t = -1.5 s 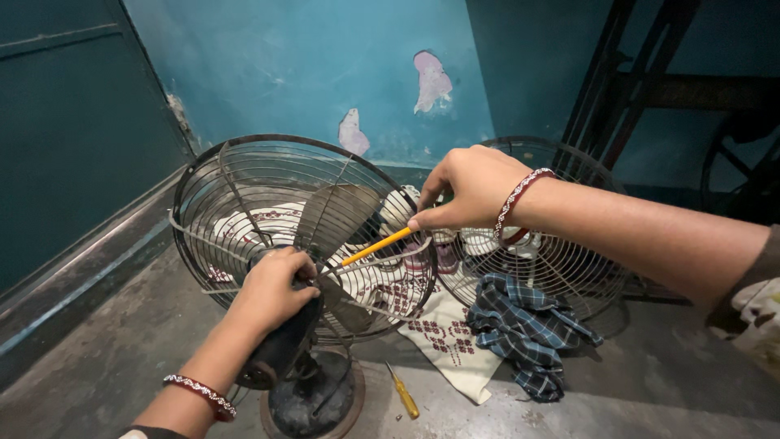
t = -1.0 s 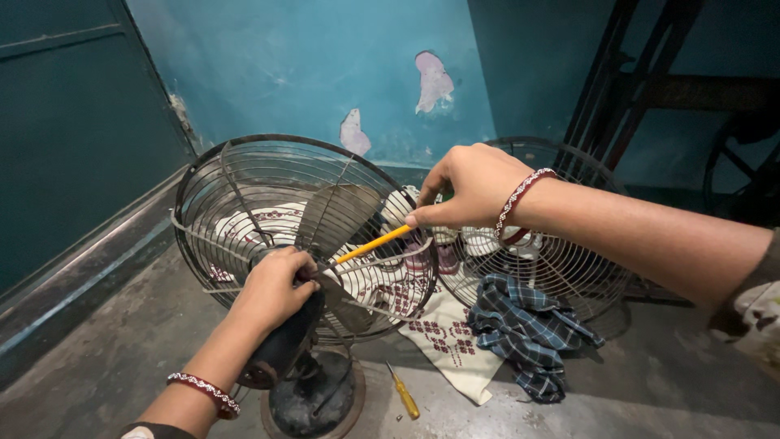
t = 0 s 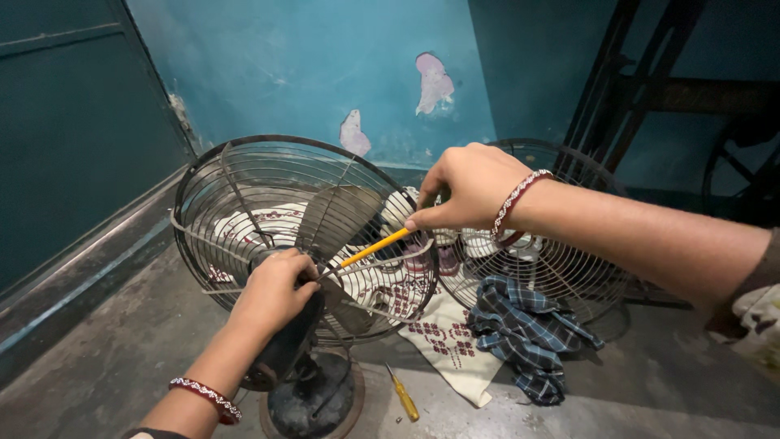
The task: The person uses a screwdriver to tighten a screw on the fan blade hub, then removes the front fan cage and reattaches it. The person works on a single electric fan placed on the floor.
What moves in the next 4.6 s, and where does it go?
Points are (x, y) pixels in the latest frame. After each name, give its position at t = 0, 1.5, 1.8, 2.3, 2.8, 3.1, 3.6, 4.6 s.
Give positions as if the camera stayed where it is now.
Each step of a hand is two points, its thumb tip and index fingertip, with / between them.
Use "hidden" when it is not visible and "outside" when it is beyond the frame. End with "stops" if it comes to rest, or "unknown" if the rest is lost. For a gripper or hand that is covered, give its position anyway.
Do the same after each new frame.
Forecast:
black electric table fan: (303, 263) (286, 260) (287, 257) (291, 266) stops
left hand: (314, 287)/(310, 276) (327, 296)/(318, 271) (340, 265)/(344, 256) (341, 269)/(343, 264) (360, 257)/(369, 248) (366, 260)/(369, 254) (371, 263)/(373, 251) (370, 256)/(371, 244)
right hand: (414, 231)/(430, 214) (418, 236)/(415, 207) (416, 235)/(421, 208) (395, 207)/(423, 211) (408, 227)/(419, 209) (394, 208)/(435, 211) (416, 241)/(416, 224) (408, 239)/(408, 226)

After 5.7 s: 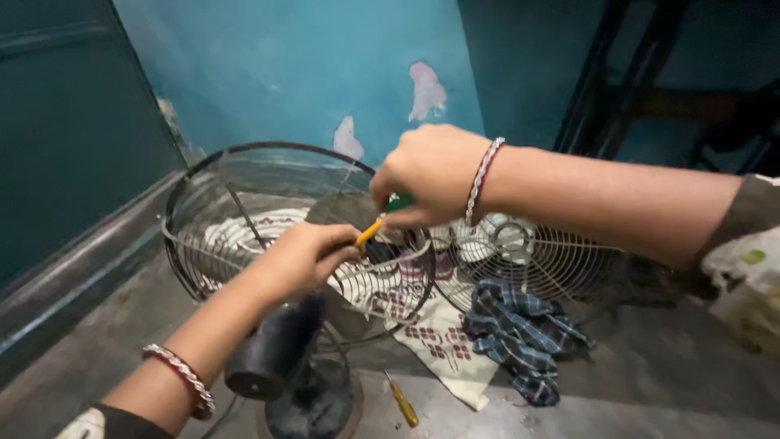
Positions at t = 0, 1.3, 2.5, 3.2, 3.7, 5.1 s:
long yellow screwdriver with green handle: (372, 229) (383, 233) (384, 239) (376, 235) (378, 240) (326, 170)
left hand: (353, 252)/(353, 247) (314, 292)/(300, 280) (306, 301)/(301, 270) (310, 287)/(312, 277) (307, 287)/(309, 277) (315, 286)/(312, 282)
right hand: (391, 233)/(386, 215) (414, 228)/(406, 218) (420, 236)/(415, 217) (385, 208)/(430, 208) (408, 248)/(424, 219) (351, 201)/(378, 184)

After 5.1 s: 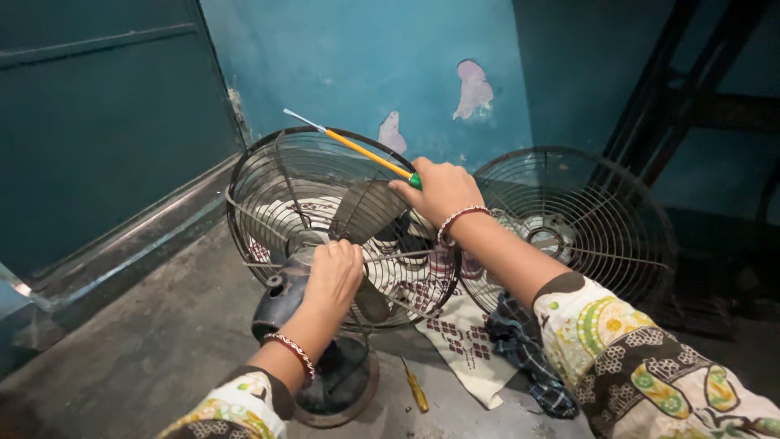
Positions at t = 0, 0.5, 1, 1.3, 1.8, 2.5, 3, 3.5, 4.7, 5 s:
long yellow screwdriver with green handle: (369, 155) (368, 157) (368, 157) (374, 161) (420, 247) stops
left hand: (349, 263)/(347, 259) (342, 268)/(342, 270) (335, 262)/(336, 258) (342, 269)/(333, 259) (340, 279)/(331, 242) (340, 270)/(335, 256) (342, 267)/(337, 258) (341, 269)/(331, 259) (341, 268)/(337, 262) (340, 265)/(337, 260)
right hand: (389, 185)/(417, 172) (387, 186)/(416, 172) (388, 186)/(415, 169) (395, 185)/(412, 154) (457, 249)/(452, 239) (461, 247)/(464, 243) (455, 247)/(458, 239) (459, 246)/(464, 238) (456, 249)/(457, 236) (447, 253)/(458, 236)

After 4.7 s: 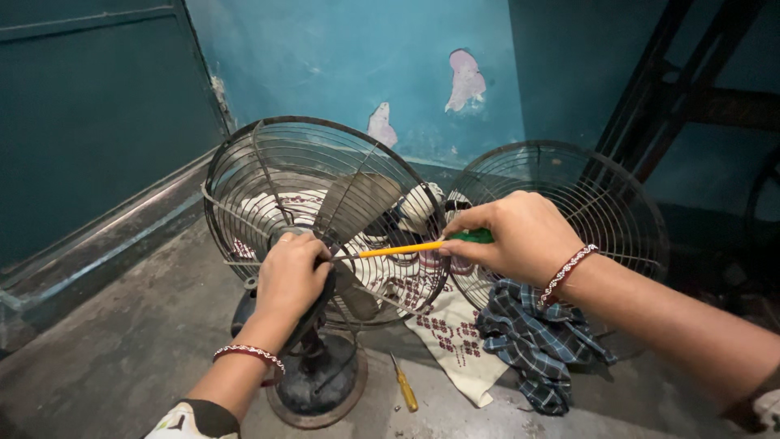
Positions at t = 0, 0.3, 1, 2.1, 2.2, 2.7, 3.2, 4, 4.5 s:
long yellow screwdriver with green handle: (414, 248) (413, 245) (415, 230) (400, 219) (399, 215) (396, 219) (406, 225) (411, 226) (413, 227)
left hand: (329, 268)/(325, 262) (328, 264)/(326, 259) (330, 266)/(323, 256) (328, 239)/(333, 220) (339, 245)/(347, 230) (380, 238)/(388, 226) (379, 244)/(388, 234) stops
right hand: (447, 250)/(448, 236) (438, 255)/(450, 236) (445, 231)/(446, 213) (430, 223)/(456, 198) (429, 218)/(454, 188) (407, 214)/(429, 192) (427, 214)/(450, 215) (428, 213)/(451, 220) (429, 208)/(452, 223)

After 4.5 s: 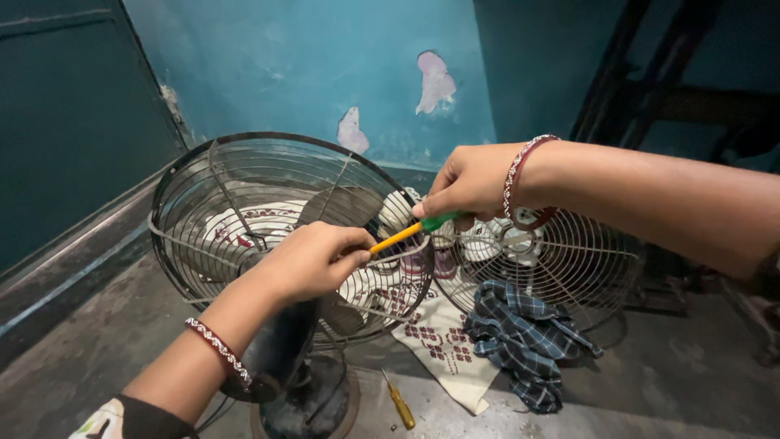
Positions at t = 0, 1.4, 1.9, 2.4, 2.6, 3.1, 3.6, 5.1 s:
left hand: (366, 260)/(370, 251) (313, 298)/(310, 268) (314, 289)/(303, 272) (312, 288)/(308, 273) (312, 291)/(307, 276) (312, 289)/(308, 275) (313, 288)/(307, 275) (315, 288)/(317, 277)
right hand: (414, 215)/(437, 230) (420, 204)/(446, 215) (423, 213)/(447, 228) (423, 222)/(447, 235) (418, 218)/(445, 229) (423, 218)/(445, 228) (409, 216)/(437, 221) (414, 227)/(456, 237)

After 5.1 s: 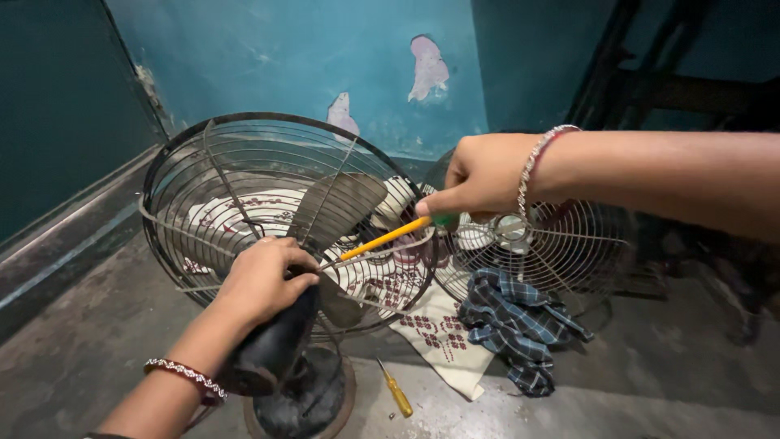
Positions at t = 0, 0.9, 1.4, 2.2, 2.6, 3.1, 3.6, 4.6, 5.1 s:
long yellow screwdriver with green handle: (394, 234) (395, 232) (397, 223) (388, 227) (383, 220) (394, 224) (376, 234) (394, 220) (378, 229)
right hand: (420, 216)/(462, 226) (448, 242)/(455, 205) (423, 186)/(464, 198) (463, 199)/(409, 200) (411, 211)/(397, 172) (435, 224)/(423, 208) (447, 210)/(406, 200) (434, 212)/(424, 198) (396, 215)/(403, 189)

